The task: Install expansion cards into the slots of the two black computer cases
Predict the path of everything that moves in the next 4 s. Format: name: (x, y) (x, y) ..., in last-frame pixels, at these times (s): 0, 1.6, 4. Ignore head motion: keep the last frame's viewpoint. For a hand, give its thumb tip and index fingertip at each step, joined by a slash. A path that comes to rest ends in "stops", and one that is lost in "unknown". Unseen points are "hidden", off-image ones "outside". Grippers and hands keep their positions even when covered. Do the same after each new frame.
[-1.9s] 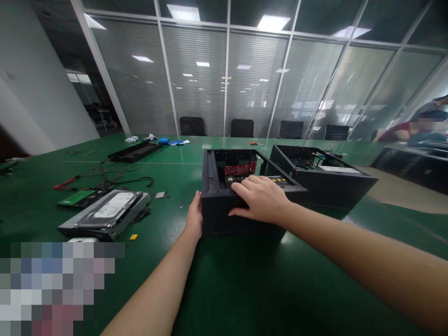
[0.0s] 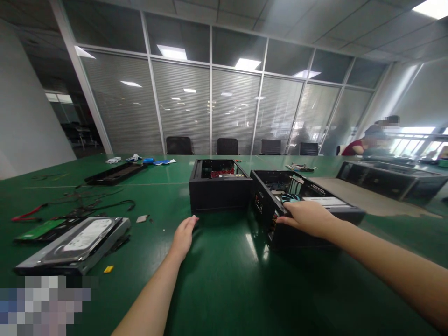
black computer case with blue fan: (302, 210) (321, 278) (293, 273)
left hand: (194, 217)/(199, 219) (201, 217)/(204, 218) (215, 228)/(215, 235)
right hand: (278, 219)/(289, 215) (279, 295)/(291, 278) (256, 211)/(253, 213)

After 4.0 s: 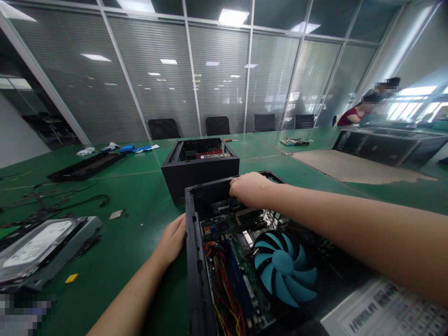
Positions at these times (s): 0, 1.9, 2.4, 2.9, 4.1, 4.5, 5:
black computer case with red card: (200, 165) (200, 165) (200, 165) (200, 165) (201, 173) (202, 174) (219, 229)
black computer case with blue fan: (283, 266) (283, 260) (327, 256) (333, 200) (288, 166) stops
left hand: (193, 220)/(196, 227) (186, 214)/(205, 212) (236, 198)/(252, 197) (264, 206)/(261, 200) (171, 224)/(172, 234) (167, 223)/(168, 232) (161, 223)/(163, 226)

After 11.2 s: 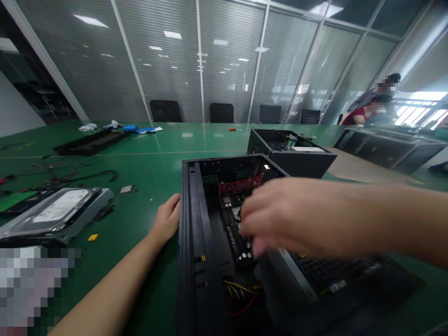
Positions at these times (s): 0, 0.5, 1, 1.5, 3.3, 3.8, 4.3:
black computer case with red card: (255, 252) (248, 239) (201, 162) (196, 147) stops
right hand: (255, 244)/(240, 242) (307, 283)/(274, 222) (211, 170)/(209, 147) (227, 143)/(233, 134) (219, 324)/(222, 268) (236, 196)/(232, 185) (228, 183)/(228, 183)

